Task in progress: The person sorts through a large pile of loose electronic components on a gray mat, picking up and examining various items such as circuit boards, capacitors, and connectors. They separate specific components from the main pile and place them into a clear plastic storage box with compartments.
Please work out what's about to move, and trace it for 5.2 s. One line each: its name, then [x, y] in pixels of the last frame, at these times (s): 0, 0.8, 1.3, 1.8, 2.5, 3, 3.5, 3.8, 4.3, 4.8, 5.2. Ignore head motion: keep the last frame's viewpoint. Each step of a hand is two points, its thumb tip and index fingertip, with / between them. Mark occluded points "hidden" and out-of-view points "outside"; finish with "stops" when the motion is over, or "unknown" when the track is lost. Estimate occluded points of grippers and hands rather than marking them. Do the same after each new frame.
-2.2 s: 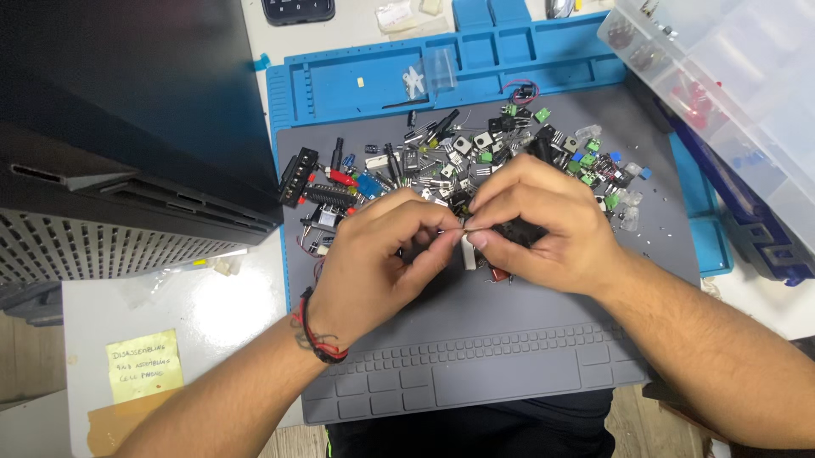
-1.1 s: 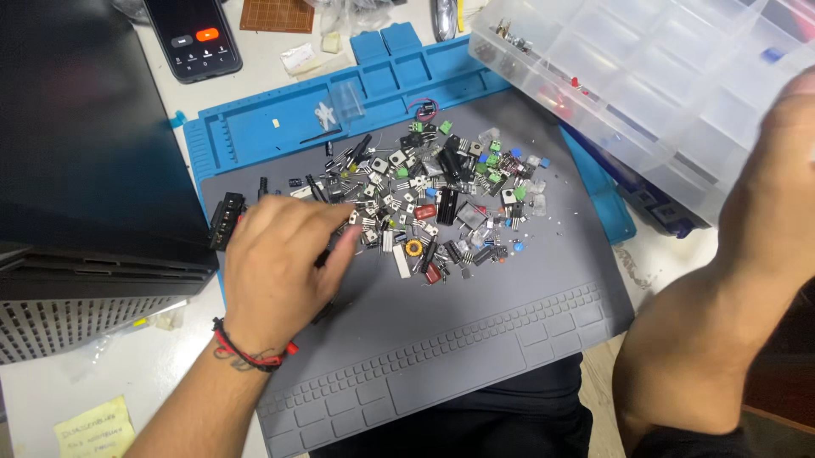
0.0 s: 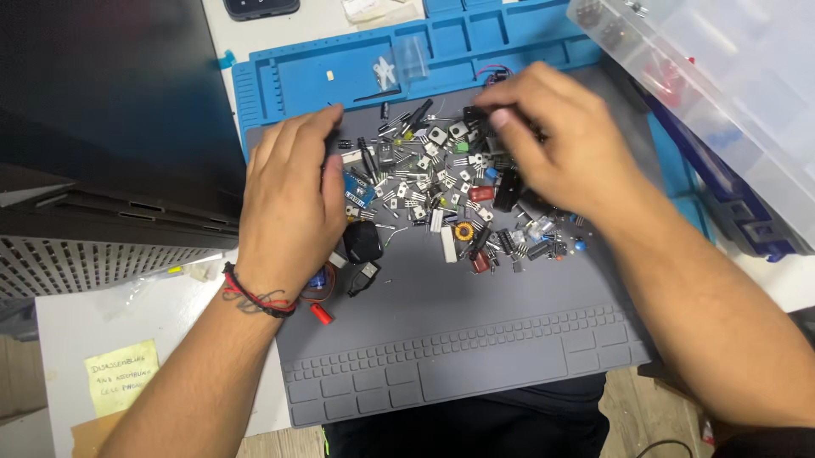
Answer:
small blue LED: hidden hidden hidden hidden [479, 163] [479, 163] [479, 163] [474, 148] [416, 208] stops
black heat sink: [507, 191] [507, 191] [509, 204] [512, 217] [512, 216] [512, 216] [512, 216] [512, 216] hidden hidden hidden
left hand: [332, 158]/[339, 110] [317, 149]/[338, 110] [314, 149]/[312, 94] [325, 150]/[317, 93] [351, 160]/[337, 109] [362, 170]/[344, 113] [369, 172]/[353, 118] [387, 185]/[374, 140] [419, 206]/[412, 195] stops
right hand: [500, 113]/[486, 98] [550, 176]/[542, 147] [469, 273]/[471, 179] [507, 183]/[499, 137] [504, 153]/[498, 142] [495, 158]/[484, 151] [504, 148]/[490, 146] [488, 140]/[489, 141] [431, 206]/[430, 199] [435, 199]/[442, 188] [434, 203]/[448, 195]

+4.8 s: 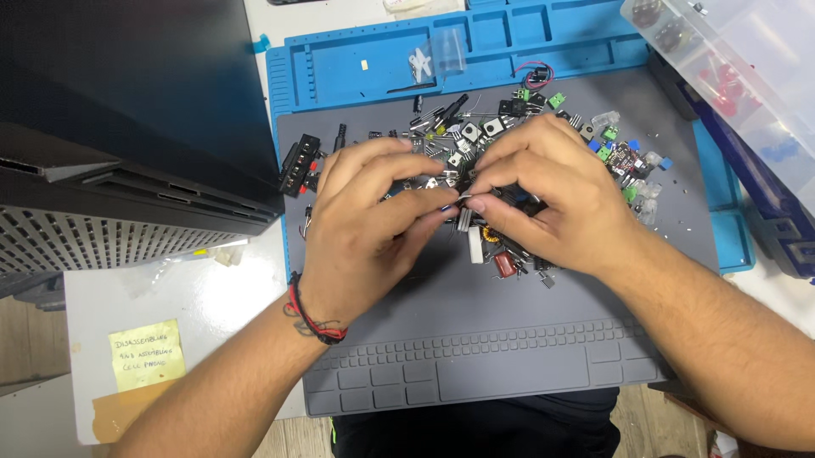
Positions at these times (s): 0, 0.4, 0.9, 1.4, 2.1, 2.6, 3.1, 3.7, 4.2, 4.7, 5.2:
small blue LED: [450, 206] [447, 211] [452, 214] [465, 213] [464, 207] [469, 211] [466, 216] [465, 209] [572, 153] hidden hidden
left hand: [453, 204]/[446, 195] [452, 207]/[450, 199] [462, 219]/[453, 202] [456, 211]/[456, 209] [456, 213]/[458, 206] [459, 221]/[466, 210] [454, 216]/[462, 211] [449, 203]/[449, 200] [453, 198]/[449, 162] [377, 175]/[366, 148] [222, 231]/[202, 235]
right hand: [470, 198]/[478, 188] [470, 203]/[484, 196] [470, 200]/[483, 195] [471, 209]/[477, 204] [470, 204]/[478, 192] [476, 206]/[486, 201] [472, 214]/[477, 206] [469, 210]/[481, 204] [611, 155]/[613, 155] outside [599, 174]/[647, 114]

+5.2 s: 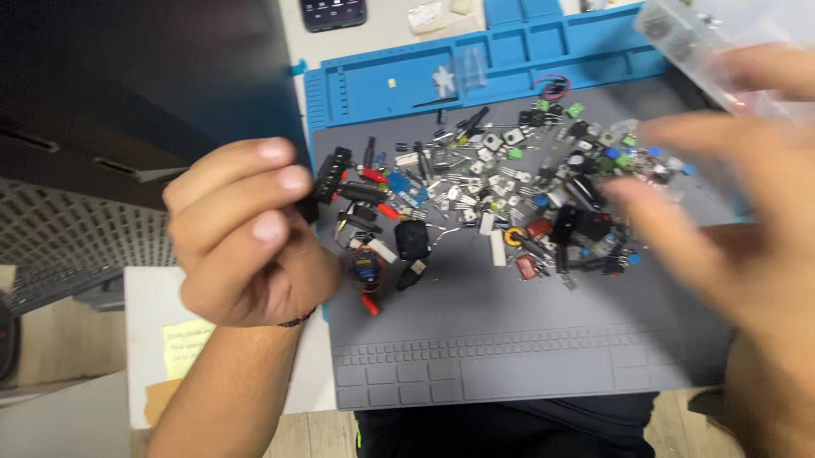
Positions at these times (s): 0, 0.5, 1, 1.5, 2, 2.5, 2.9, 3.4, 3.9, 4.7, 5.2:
blue micro servo with wires: [365, 268] [365, 268] [365, 268] [365, 268] [365, 268] [356, 275] [354, 260] [344, 180] [373, 194] hidden hidden
long black connector strip: [363, 193] [363, 193] [369, 192] [374, 191] [379, 189] [386, 171] [402, 173] [430, 161] hidden hidden hidden
small blue circuit board: [406, 188] [426, 172] [444, 156] [430, 164] [428, 158] [427, 154] [446, 167] stops
left hand: [281, 223]/[268, 224] [322, 258]/[318, 237] [425, 264]/[370, 188] [409, 296]/[381, 199] [339, 315]/[319, 279] [350, 280]/[332, 284] [358, 253]/[330, 256] [362, 212]/[335, 207] [386, 198]/[352, 199] [458, 260]/[433, 201] [472, 285]/[457, 196]
right hand: [616, 179]/[660, 121] [414, 255]/[393, 198] [456, 197]/[455, 174] [422, 254]/[412, 233] [423, 250]/[405, 205] [441, 198]/[415, 172] [442, 192]/[431, 171] [454, 172]/[460, 153] [503, 131]/[497, 118] [469, 299]/[453, 227] [475, 231]/[483, 144]

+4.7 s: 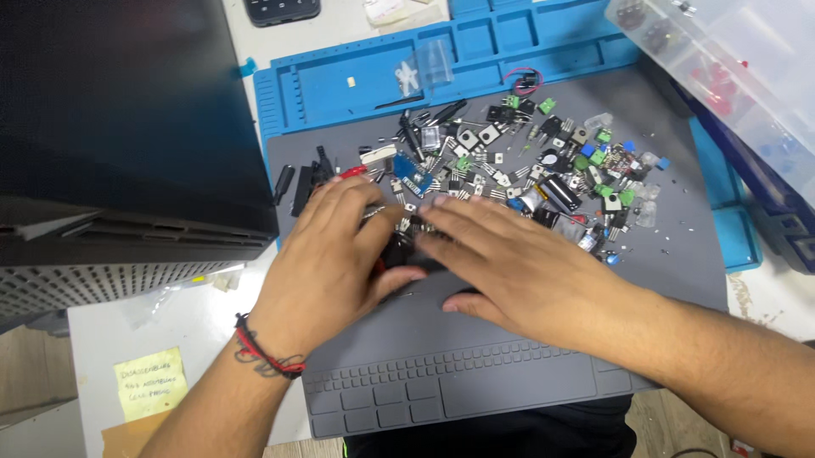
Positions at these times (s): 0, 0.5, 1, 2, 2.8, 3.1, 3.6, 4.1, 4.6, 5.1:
left hand: [429, 276]/[399, 212] [446, 300]/[426, 204] [422, 264]/[407, 222] [469, 334]/[494, 286] [465, 308]/[476, 261] [457, 300]/[455, 249] [452, 294]/[448, 243] [467, 319]/[464, 215] [459, 309]/[447, 251] [450, 295]/[432, 247]
right hand: [445, 313]/[423, 238] [447, 240]/[450, 145] [529, 208]/[511, 122] [545, 288]/[530, 213] [572, 256]/[534, 221] [587, 232]/[588, 186] [549, 245]/[557, 182] [518, 326]/[484, 286] [494, 240]/[494, 209] [493, 237]/[491, 214]

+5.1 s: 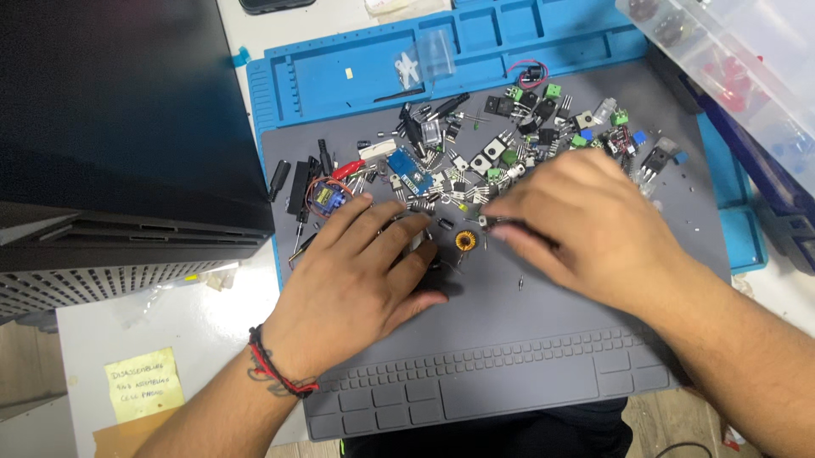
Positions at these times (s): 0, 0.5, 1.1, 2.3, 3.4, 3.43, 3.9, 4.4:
small component with thin wire leads: hidden hidden hidden [450, 259] [454, 271] [454, 272] [492, 255] hidden
left hand: [450, 297]/[431, 247] [452, 293]/[437, 245] [453, 285]/[436, 251] [439, 257]/[436, 260] [443, 265]/[438, 268] [443, 266]/[437, 269] [448, 281]/[440, 236] [439, 274]/[439, 243]
right hand: [494, 237]/[492, 214] [508, 192]/[496, 205] [499, 191]/[493, 210] [462, 255]/[464, 243] [466, 267]/[466, 264] [466, 269]/[466, 265] [492, 256]/[494, 246] outside

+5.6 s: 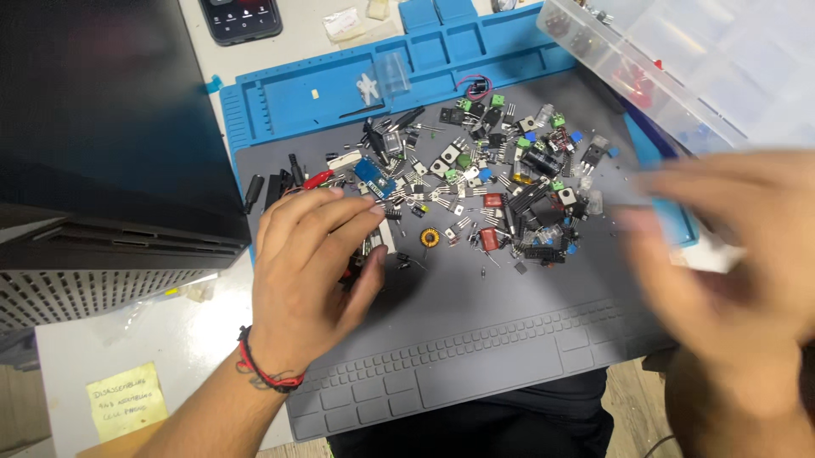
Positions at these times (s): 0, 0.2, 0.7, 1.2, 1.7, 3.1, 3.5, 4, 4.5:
yellow LED: [423, 207] [423, 207] hidden hidden hidden [415, 270] [414, 271] [412, 276] [435, 274]
left hand: [380, 247]/[379, 217] [375, 244]/[376, 211] [375, 246]/[375, 212] [379, 248]/[379, 218] [386, 251]/[385, 223] [403, 276]/[398, 277] [402, 277]/[393, 277] [394, 277]/[391, 277] [391, 278]/[387, 274]
right hand: [576, 206]/[586, 193] [450, 218]/[445, 203] [427, 199]/[426, 195] [425, 222]/[432, 213] [435, 217]/[441, 217] [405, 261]/[422, 267] [405, 263]/[420, 266] [405, 277]/[411, 267] [409, 289]/[411, 268]

